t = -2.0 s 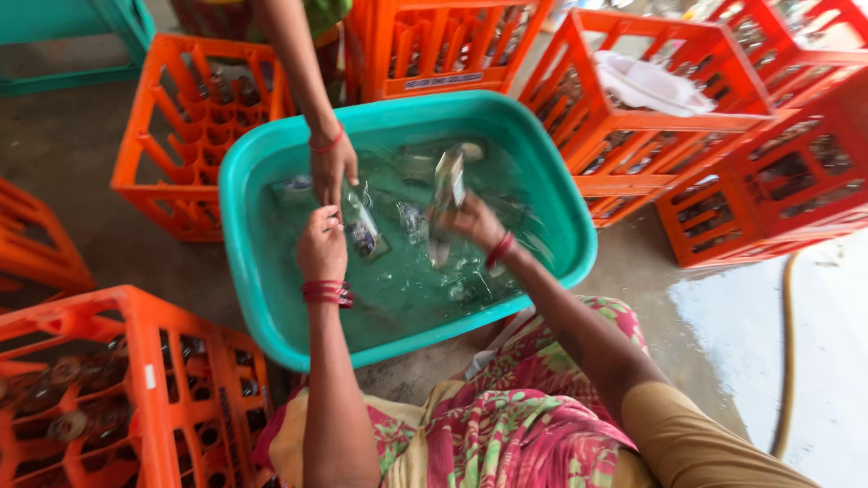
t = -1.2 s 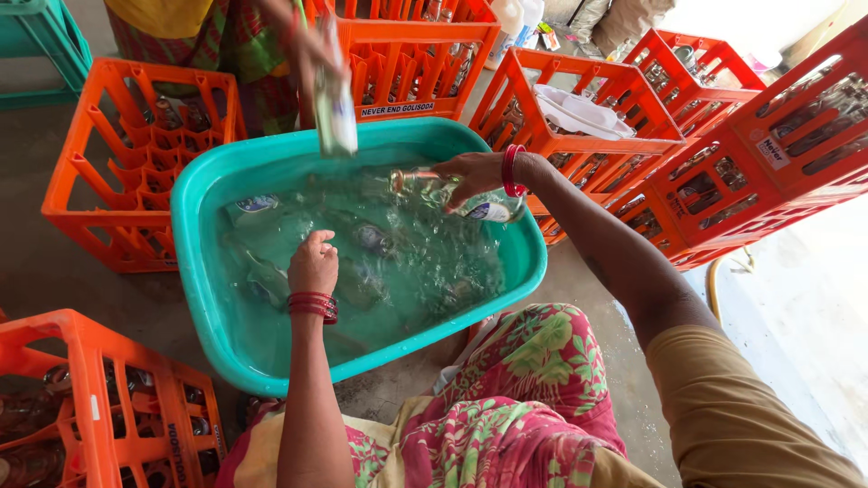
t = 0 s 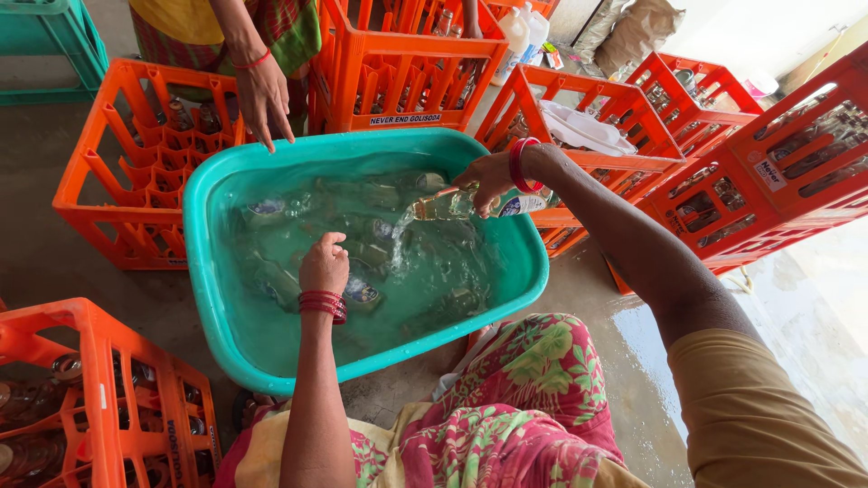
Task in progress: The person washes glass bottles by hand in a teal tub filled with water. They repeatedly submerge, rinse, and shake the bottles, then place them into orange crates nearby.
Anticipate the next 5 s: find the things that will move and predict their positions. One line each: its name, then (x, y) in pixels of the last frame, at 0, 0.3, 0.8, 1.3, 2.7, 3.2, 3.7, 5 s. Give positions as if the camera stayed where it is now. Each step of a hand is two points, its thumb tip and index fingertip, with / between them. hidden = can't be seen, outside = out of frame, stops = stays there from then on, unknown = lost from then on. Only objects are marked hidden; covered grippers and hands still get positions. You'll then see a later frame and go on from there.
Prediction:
clear glass soda bottle with blue label: (483, 203) (483, 200) (472, 194) (448, 187) outside outside outside hidden
left hand: (340, 251)/(340, 237) (340, 250)/(341, 236) (345, 243)/(347, 228) (445, 238)/(412, 196) outside outside outside (300, 264)/(265, 261)
right hand: (484, 216)/(451, 192) (484, 209)/(447, 191) (488, 201)/(449, 181) (467, 198)/(477, 172) (467, 253)/(435, 220) (460, 261)/(436, 233) (452, 259)/(428, 236) (344, 317)/(346, 283)

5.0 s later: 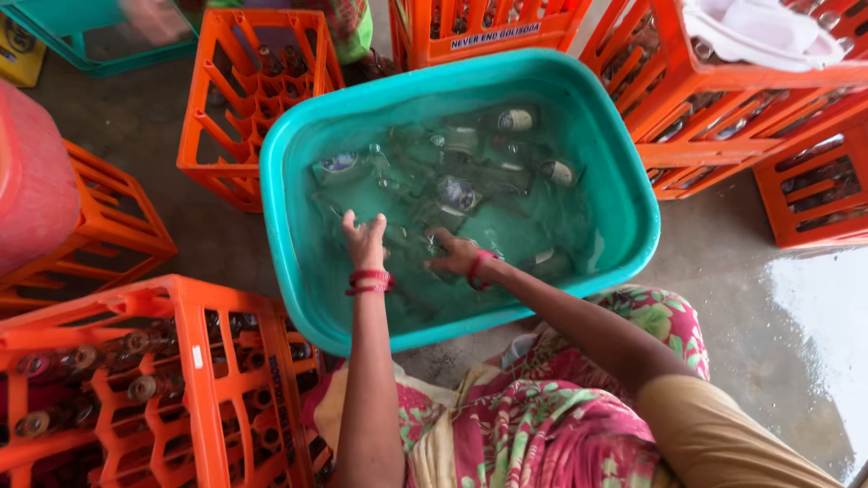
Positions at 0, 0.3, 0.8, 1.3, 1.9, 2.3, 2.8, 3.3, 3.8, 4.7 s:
clear glass soda bottle with blue label: (423, 247) (426, 228) (411, 237) (416, 241) (423, 228) (420, 222) (429, 237) (412, 243) (417, 239) (433, 197)
left hand: (379, 213)/(349, 207) (376, 207)/(360, 203) (382, 201)/(376, 192) (391, 201)/(388, 188) (414, 203)/(405, 181) (415, 204)/(400, 193) (427, 225)/(417, 197) (415, 216)/(401, 201) (401, 203)/(375, 190) (384, 172)/(372, 154)
right hand: (424, 266)/(428, 229) (441, 261)/(436, 214) (404, 239)/(404, 224) (425, 220)/(431, 220) (427, 229)/(428, 214) (420, 242)/(438, 223) (426, 237)/(432, 218) (424, 245)/(425, 224) (427, 266)/(435, 226) (478, 216)/(474, 196)

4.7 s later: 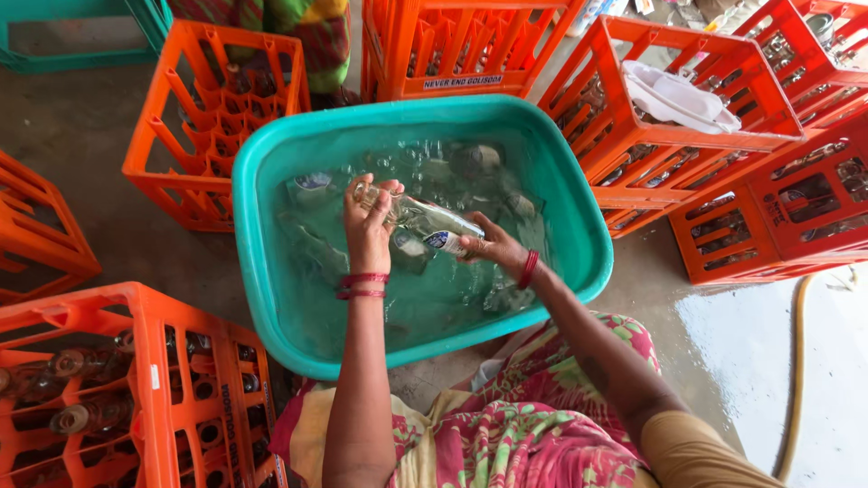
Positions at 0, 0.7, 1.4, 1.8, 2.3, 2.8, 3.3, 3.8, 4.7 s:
clear glass soda bottle with blue label: (423, 221) (469, 191) (477, 202) (427, 238) (467, 277) (476, 280) (480, 279) (482, 280) (481, 271)
left hand: (382, 193)/(367, 176) (423, 206)/(401, 169) (420, 202)/(418, 161) (399, 213)/(388, 206) (400, 226)/(394, 216) (405, 231)/(399, 219) stops
right hand: (465, 241)/(458, 223) (513, 218)/(486, 162) (507, 212)/(487, 180) (439, 267)/(436, 216) (469, 289)/(458, 261) (477, 290)/(460, 267) (479, 290)/(462, 265) stops

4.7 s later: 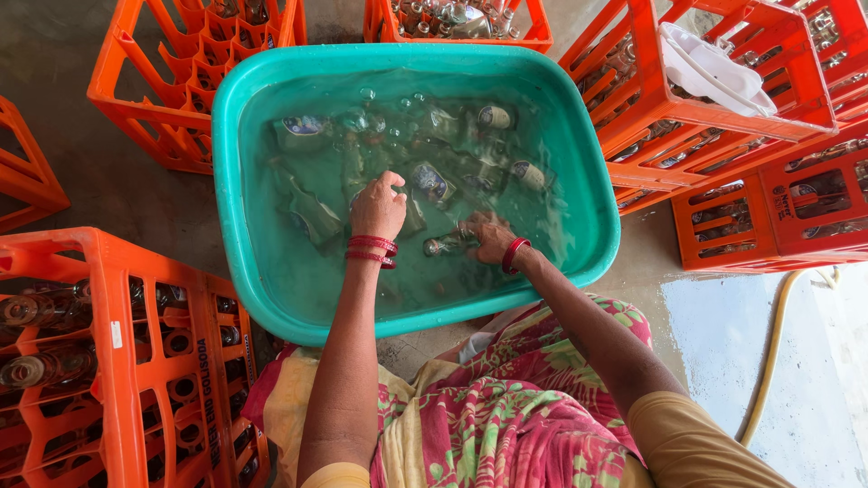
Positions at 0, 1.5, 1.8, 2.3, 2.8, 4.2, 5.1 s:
clear glass soda bottle with blue label: (475, 241) (489, 146) (489, 155) (548, 167) (557, 181) (567, 156) (569, 141)
right hand: (470, 255)/(455, 228) (491, 153)/(491, 134) (491, 155)/(490, 138) (534, 180)/(528, 135) (545, 200)/(526, 153) (567, 179)/(540, 135) (575, 164)/(543, 124)

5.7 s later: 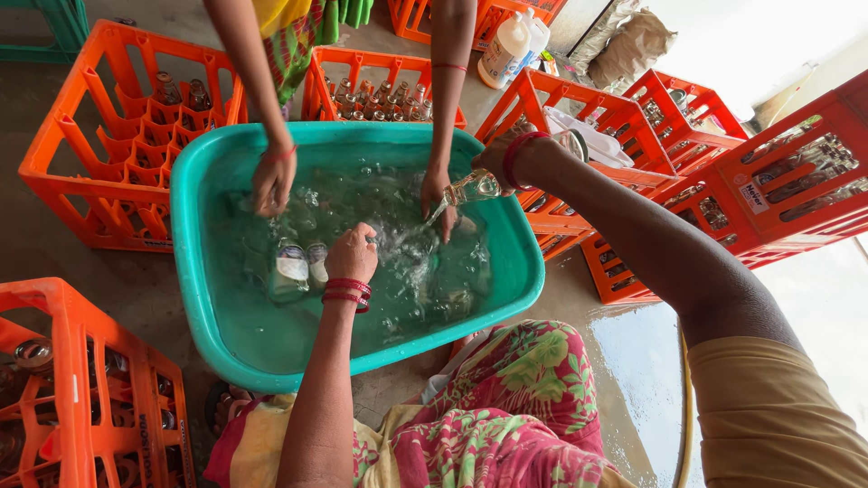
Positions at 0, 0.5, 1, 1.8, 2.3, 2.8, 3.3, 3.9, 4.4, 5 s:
clear glass soda bottle with blue label: (510, 172) (453, 233) (368, 296) (369, 310) (371, 309) (373, 307) (374, 306) (373, 305) (369, 304) (411, 251)
left hand: (371, 244)/(370, 234) (344, 248)/(339, 238) (301, 254)/(307, 243) (309, 250)/(309, 239) stops
right hand: (511, 199)/(475, 173) (445, 248)/(416, 210) (362, 307)/(348, 270) (363, 320)/(344, 289) (366, 319)/(345, 291) (366, 317)/(349, 285) (365, 316)/(348, 286) (366, 314)/(349, 286) (364, 314)/(348, 284) (411, 255)/(405, 222)

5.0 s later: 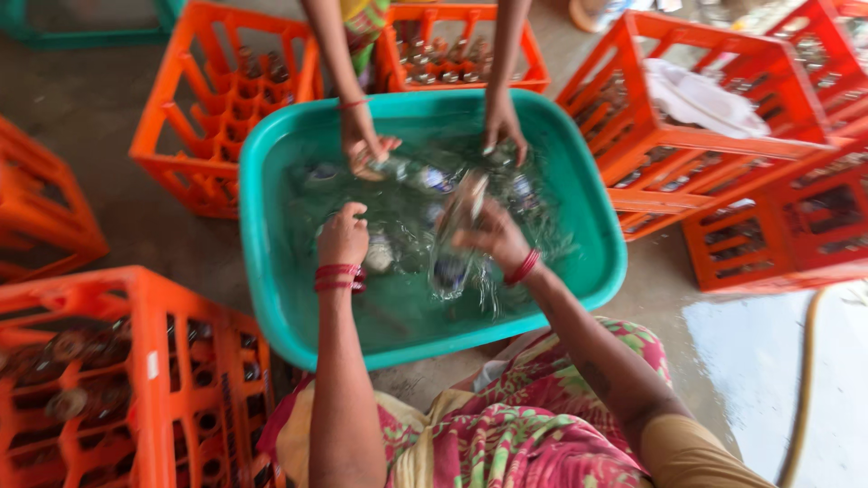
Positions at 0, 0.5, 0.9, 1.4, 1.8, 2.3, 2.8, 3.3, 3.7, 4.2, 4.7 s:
clear glass soda bottle with blue label: (458, 233) (513, 180) (518, 198) (551, 208) (546, 202) (560, 195) (560, 186) (563, 186) (562, 183) (557, 187) (555, 191)
left hand: (361, 220)/(360, 209) (395, 233)/(393, 223) (416, 260)/(410, 261) (406, 207)/(409, 184) (402, 215)/(407, 185) (409, 216)/(410, 191) (409, 219)/(413, 193) (406, 220)/(419, 202) (435, 225)/(444, 212) (447, 225)/(449, 227) (449, 228)/(458, 204)
right hand: (457, 238)/(453, 200) (516, 166)/(517, 128) (509, 200)/(499, 148) (530, 221)/(499, 174) (530, 218)/(494, 172) (543, 213)/(502, 169) (547, 209)/(502, 163) (549, 207)/(500, 164) (547, 206)/(498, 163) (546, 211)/(493, 173) (555, 213)/(503, 176)

